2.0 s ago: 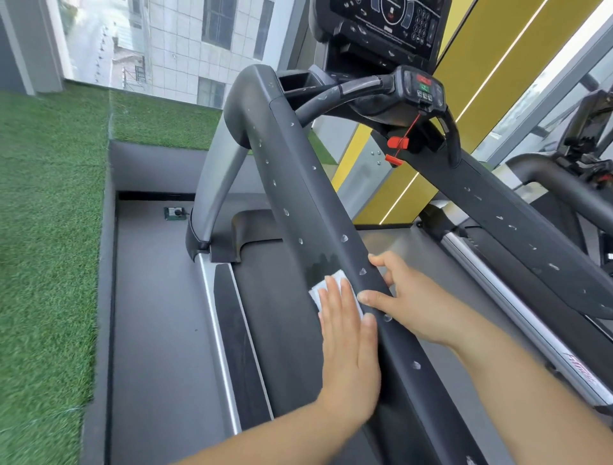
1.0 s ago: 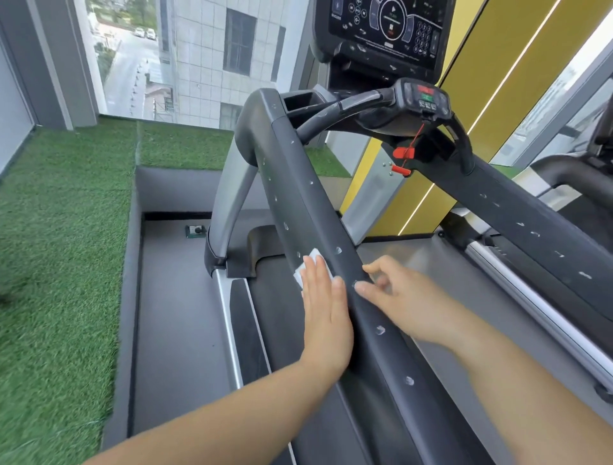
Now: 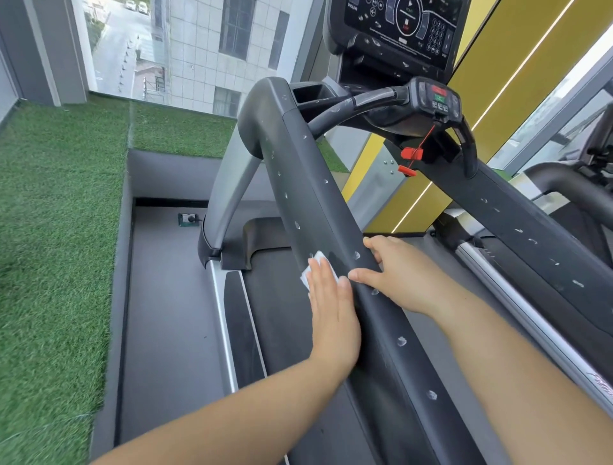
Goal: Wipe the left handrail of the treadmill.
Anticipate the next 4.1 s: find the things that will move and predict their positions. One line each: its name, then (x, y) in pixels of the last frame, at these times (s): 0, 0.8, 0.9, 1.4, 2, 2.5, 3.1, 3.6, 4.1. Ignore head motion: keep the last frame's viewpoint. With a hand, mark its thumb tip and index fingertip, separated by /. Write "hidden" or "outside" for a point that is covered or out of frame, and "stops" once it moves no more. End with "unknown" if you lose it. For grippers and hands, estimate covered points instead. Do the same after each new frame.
white cleaning wipe: (317, 271) (306, 272) (309, 282) (304, 264) (314, 271) (317, 251) (323, 263) (312, 257) (304, 257)
left hand: (340, 277)/(317, 252) (321, 267)/(302, 254) (329, 280)/(306, 262) (320, 261)/(301, 247) (336, 277)/(312, 251) (340, 267)/(322, 237) (355, 280)/(330, 248) (337, 264)/(312, 243) (322, 257)/(303, 241)

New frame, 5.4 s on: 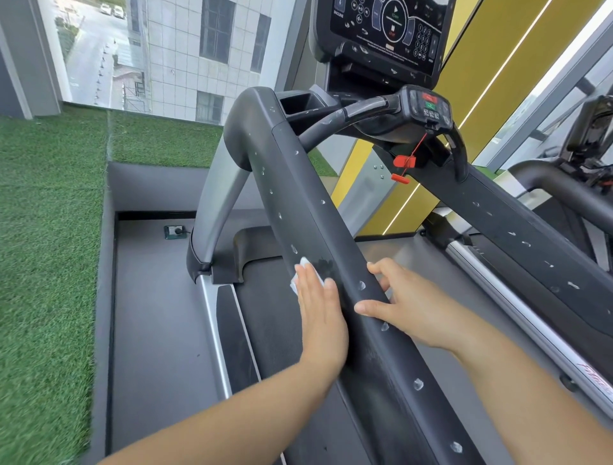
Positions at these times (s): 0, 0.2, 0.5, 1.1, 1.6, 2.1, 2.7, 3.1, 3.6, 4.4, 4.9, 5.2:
white cleaning wipe: (304, 275) (309, 274) (307, 254) (309, 264) (302, 245) (303, 263) (287, 249) (282, 254) (291, 253) (306, 247) (289, 223) (285, 219)
left hand: (328, 277)/(303, 255) (333, 283)/(315, 253) (337, 259)/(324, 230) (335, 275)/(313, 247) (328, 253)/(308, 227) (328, 275)/(306, 248) (302, 247)/(287, 234) (295, 245)/(284, 241) (306, 257)/(289, 240) (336, 260)/(315, 231) (312, 229)/(292, 207) (306, 228)/(288, 205)
right hand: (351, 300)/(362, 262) (351, 300)/(361, 262) (351, 302)/(360, 263) (327, 244)/(335, 215) (325, 246)/(335, 220) (325, 247)/(334, 222) (325, 245)/(336, 220) (327, 245)/(336, 219) (326, 245)/(335, 218) (336, 236)/(333, 222) (305, 192)/(322, 171) (302, 192)/(319, 178)

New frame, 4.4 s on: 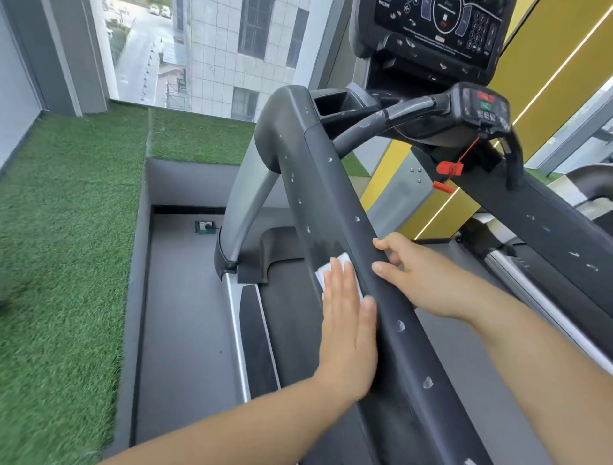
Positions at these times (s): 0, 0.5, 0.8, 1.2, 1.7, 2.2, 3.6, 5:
white cleaning wipe: (336, 274) (318, 241) (313, 236) (307, 235) (301, 241) (299, 235) (316, 228) (296, 218)
left hand: (371, 293)/(347, 255) (343, 250)/(322, 223) (336, 247)/(317, 220) (323, 239)/(308, 222) (316, 239)/(302, 225) (312, 230)/(298, 218) (350, 238)/(325, 213) (309, 215)/(295, 204)
right hand: (370, 261)/(368, 243) (337, 207)/(358, 182) (333, 206)/(353, 189) (333, 206)/(353, 188) (334, 205)/(353, 190) (333, 205)/(352, 189) (342, 193)/(352, 191) (323, 181)/(343, 175)

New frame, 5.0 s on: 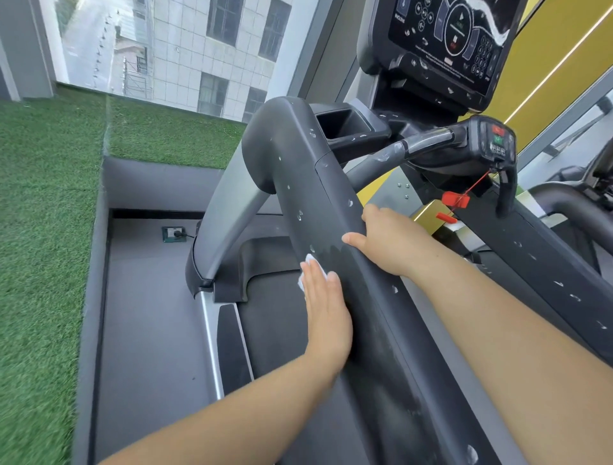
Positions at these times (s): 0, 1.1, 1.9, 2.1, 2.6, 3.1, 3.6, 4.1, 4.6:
white cleaning wipe: (310, 271) (311, 261) (329, 261) (324, 232) (321, 236) (318, 246) (302, 236) (295, 238) (297, 239)
left hand: (328, 272)/(307, 253) (326, 267)/(309, 246) (359, 273)/(333, 239) (356, 233)/(328, 209) (350, 240)/(325, 214) (344, 256)/(319, 227) (322, 238)/(300, 220) (308, 231)/(291, 224) (311, 236)/(293, 223)
right hand: (345, 230)/(365, 220) (344, 231)/(364, 221) (352, 227)/(363, 221) (353, 227)/(361, 219) (354, 228)/(363, 223) (350, 207)/(361, 196) (327, 204)/(345, 180) stops

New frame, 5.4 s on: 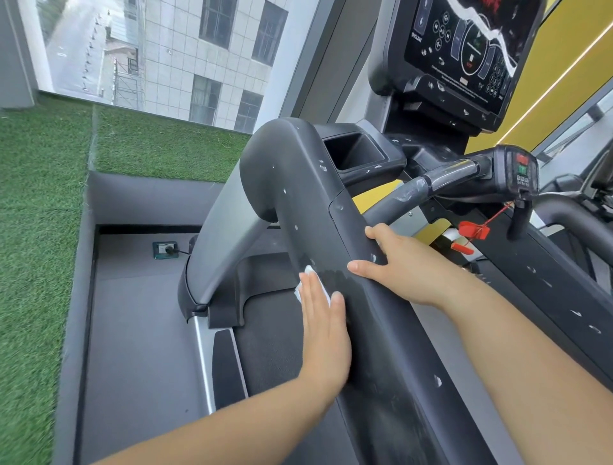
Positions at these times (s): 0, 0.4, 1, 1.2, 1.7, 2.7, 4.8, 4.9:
white cleaning wipe: (309, 285) (313, 281) (321, 261) (332, 288) (328, 261) (303, 261) (298, 241) (303, 250)
left hand: (332, 288)/(306, 261) (339, 290)/(313, 263) (355, 269)/(325, 239) (377, 304)/(339, 268) (376, 271)/(336, 237) (320, 267)/(307, 253) (314, 245)/(300, 230) (329, 259)/(301, 233)
right hand: (347, 260)/(362, 225) (347, 259)/(362, 224) (355, 248)/(362, 225) (362, 244)/(362, 226) (363, 245)/(363, 226) (337, 231)/(358, 228) stops

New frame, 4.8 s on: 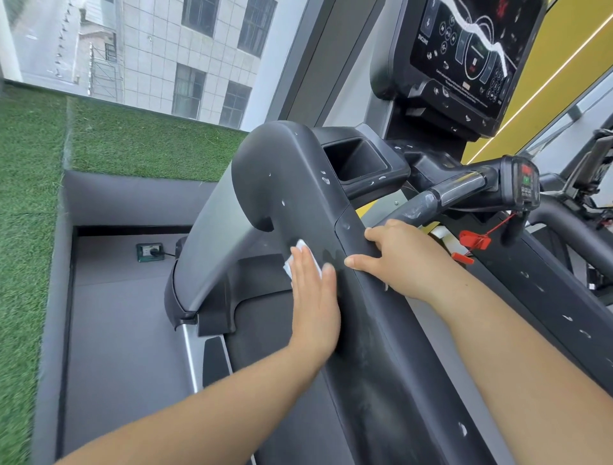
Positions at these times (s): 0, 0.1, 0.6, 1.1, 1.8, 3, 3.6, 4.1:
white cleaning wipe: (300, 260) (307, 274) (314, 252) (314, 229) (303, 263) (283, 237) (284, 217) (293, 202)
left hand: (318, 266)/(300, 246) (336, 285)/(305, 255) (347, 261)/(320, 230) (351, 241)/(321, 207) (327, 274)/(302, 245) (297, 234)/(280, 220) (302, 220)/(288, 204) (323, 214)/(303, 188)
right hand: (343, 253)/(366, 249) (343, 253)/(366, 247) (344, 254)/(364, 253) (347, 252)/(360, 234) (322, 227)/(338, 195) (322, 226)/(336, 194) (321, 226)/(336, 193) (326, 219)/(336, 194)

